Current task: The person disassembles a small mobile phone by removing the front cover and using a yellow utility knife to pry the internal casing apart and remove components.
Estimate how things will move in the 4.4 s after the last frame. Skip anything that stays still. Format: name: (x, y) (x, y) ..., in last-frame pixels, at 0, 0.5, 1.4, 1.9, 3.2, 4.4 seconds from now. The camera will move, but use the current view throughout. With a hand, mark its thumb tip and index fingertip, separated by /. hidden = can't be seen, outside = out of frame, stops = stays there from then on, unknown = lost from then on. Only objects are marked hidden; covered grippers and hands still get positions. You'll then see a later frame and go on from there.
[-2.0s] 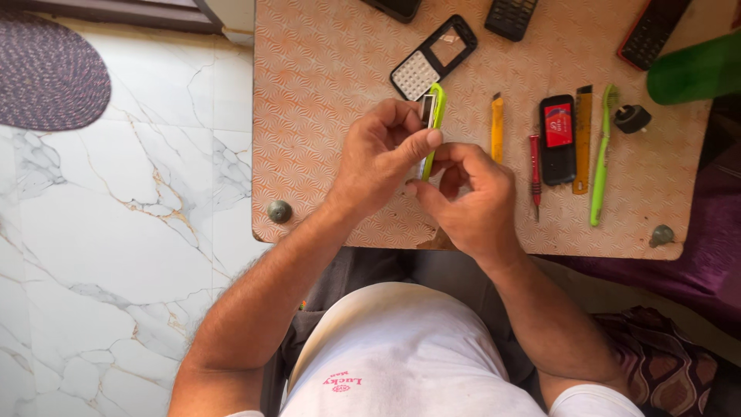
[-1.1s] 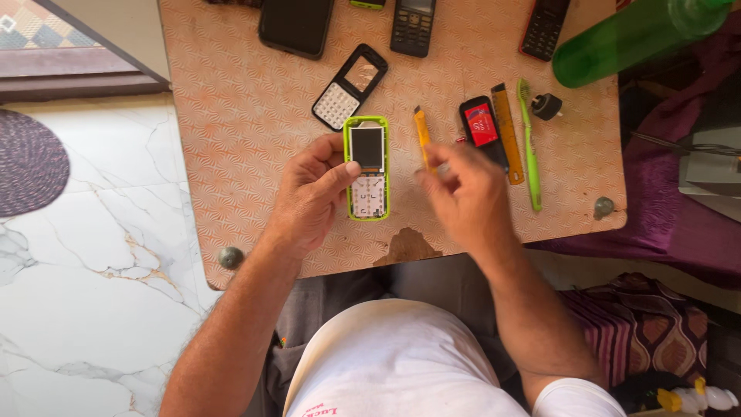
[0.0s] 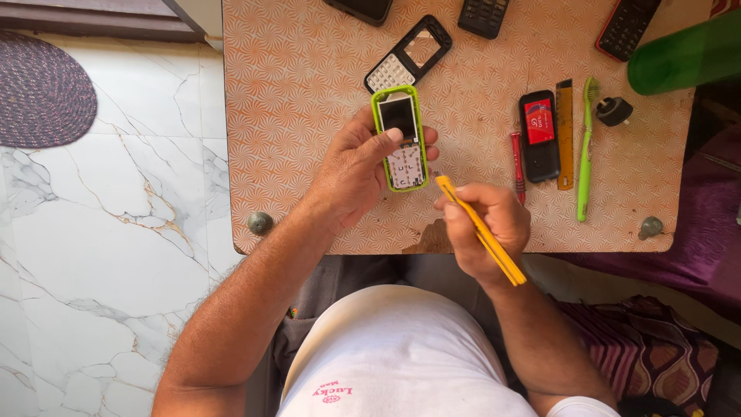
lime green phone body: (401, 139) (395, 137) (415, 136) (414, 136) (415, 129) (411, 131)
yellow utility knife: (479, 229) (474, 219) (488, 221) (487, 212) (447, 226) (448, 221)
left hand: (398, 132)/(408, 106) (387, 125)/(400, 106) (381, 98)/(432, 118) (385, 99)/(428, 119) (380, 103)/(435, 104) (378, 103)/(432, 102)
right hand: (453, 202)/(462, 189) (455, 201)/(464, 190) (468, 203)/(477, 196) (471, 198)/(475, 193) (426, 205)/(438, 199) (428, 204)/(442, 195)

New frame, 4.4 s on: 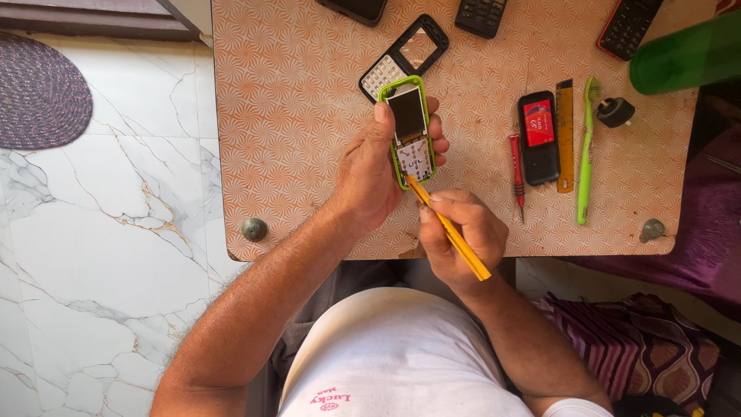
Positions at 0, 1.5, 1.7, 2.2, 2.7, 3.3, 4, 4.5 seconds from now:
lime green phone body: (409, 133) (401, 131) (404, 133) (408, 133) (407, 139) (408, 156) (402, 162) (403, 163)
yellow utility knife: (447, 227) (411, 229) (426, 236) (492, 238) (482, 237) (493, 249) (477, 248) (474, 249)
left hand: (375, 106)/(431, 103) (369, 107)/(421, 100) (370, 106)/(426, 104) (368, 100)/(435, 104) (372, 102)/(438, 116) (374, 122)/(434, 131) (371, 132)/(424, 141) (370, 133)/(424, 140)
right hand: (427, 209)/(441, 201) (403, 221)/(398, 211) (412, 222)/(417, 212) (475, 221)/(488, 213) (464, 219)/(478, 211) (471, 228)/(487, 220) (459, 227)/(471, 218) (455, 227)/(468, 220)

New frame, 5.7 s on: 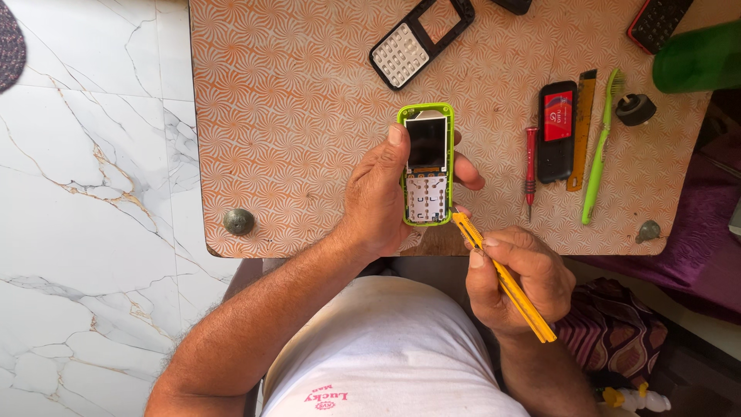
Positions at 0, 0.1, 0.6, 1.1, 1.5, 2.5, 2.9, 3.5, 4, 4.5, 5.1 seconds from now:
lime green phone body: (426, 164) (427, 164) (428, 164) (428, 162) (423, 163) (429, 165) (426, 166) (428, 167) (425, 164) (429, 164) (431, 146)
yellow utility knife: (501, 275) (500, 274) (504, 273) (510, 262) (510, 239) (497, 257) (503, 251) (506, 246) (495, 244) (499, 238) (481, 253)
left hand: (392, 129)/(450, 140) (393, 129)/(451, 140) (393, 128)/(453, 139) (394, 127)/(452, 138) (388, 119)/(453, 136) (399, 126)/(459, 140) (394, 126)/(454, 140) (395, 127)/(456, 141) (393, 124)/(454, 138) (397, 119)/(458, 136) (395, 120)/(459, 114)
right hand: (483, 245)/(499, 240) (480, 245)/(496, 241) (484, 245)/(500, 240) (489, 242)/(500, 234) (497, 230)/(496, 224) (478, 232)/(495, 224) (486, 230)/(499, 223) (487, 228)/(499, 222) (478, 226)/(491, 220) (481, 222)/(494, 215) (461, 230)/(478, 224)

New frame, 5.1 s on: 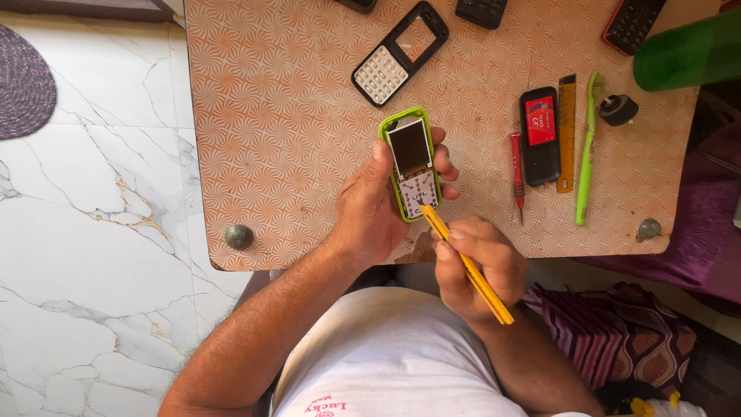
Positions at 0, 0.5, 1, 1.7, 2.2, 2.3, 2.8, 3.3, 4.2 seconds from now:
lime green phone body: (412, 164) (416, 166) (410, 163) (405, 161) (401, 157) (401, 157) (402, 158) (400, 157) (396, 155)
yellow utility knife: (465, 263) (445, 255) (419, 254) (410, 252) (429, 266) (434, 267) (447, 258) (431, 261) (431, 267)
left hand: (376, 143)/(438, 134) (381, 149)/(440, 135) (375, 145)/(431, 134) (371, 143)/(424, 132) (364, 139)/(421, 126) (362, 140)/(420, 125) (364, 139)/(424, 126) (366, 140)/(418, 125) (363, 139)/(414, 122)
right hand: (446, 242)/(460, 235) (426, 234)/(440, 227) (405, 232)/(408, 234) (396, 241)/(396, 231) (413, 246)/(423, 244) (417, 245)/(428, 241) (428, 240)/(442, 232) (416, 240)/(421, 239) (414, 245)/(423, 249)

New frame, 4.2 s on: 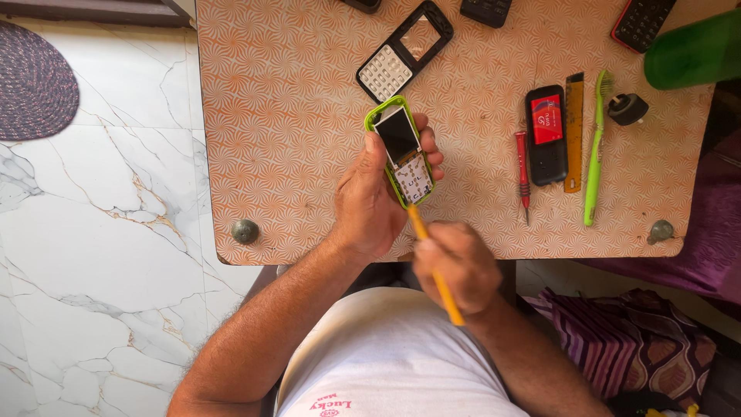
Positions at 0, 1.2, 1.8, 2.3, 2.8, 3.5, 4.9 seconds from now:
lime green phone body: (401, 152) (398, 149) (401, 152) (413, 157) (424, 176) (407, 157) (409, 151)
yellow utility knife: (434, 264) (418, 259) (433, 270) (489, 237) (536, 209) (523, 237) (463, 253)
left hand: (366, 136)/(419, 119) (361, 133)/(416, 116) (363, 132)/(418, 117) (389, 149)/(428, 120) (391, 144)/(444, 152) (367, 126)/(432, 123) (379, 137)/(418, 111)
right hand: (418, 242)/(426, 246) (403, 242)/(403, 241) (416, 249)/(421, 249) (485, 240)/(481, 204) (500, 201)/(524, 189) (494, 223)/(508, 212) (434, 235)/(458, 230)

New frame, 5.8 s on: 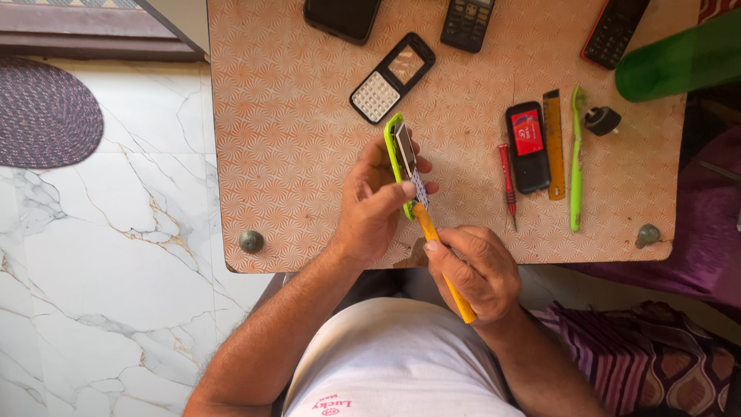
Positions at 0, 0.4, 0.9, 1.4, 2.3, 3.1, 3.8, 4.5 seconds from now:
lime green phone body: (405, 166) (407, 169) (429, 186) (435, 196) (433, 191) (430, 192) (441, 199) (445, 201)
yellow utility knife: (442, 262) (448, 264) (568, 202) (502, 182) (533, 220) (529, 226) (545, 198) (545, 172)
left hand: (411, 190)/(406, 134) (417, 197)/(412, 137) (425, 216)/(445, 159) (426, 224)/(446, 156) (421, 214)/(448, 158) (422, 183)/(447, 171) (444, 195)/(460, 177) (444, 195)/(461, 178)
right hand: (428, 244)/(431, 242) (431, 246)/(439, 247) (545, 211)/(549, 189) (457, 183)/(472, 177) (516, 224)/(518, 205) (516, 228)/(508, 211) (511, 193)/(518, 178) (522, 179)/(518, 165)

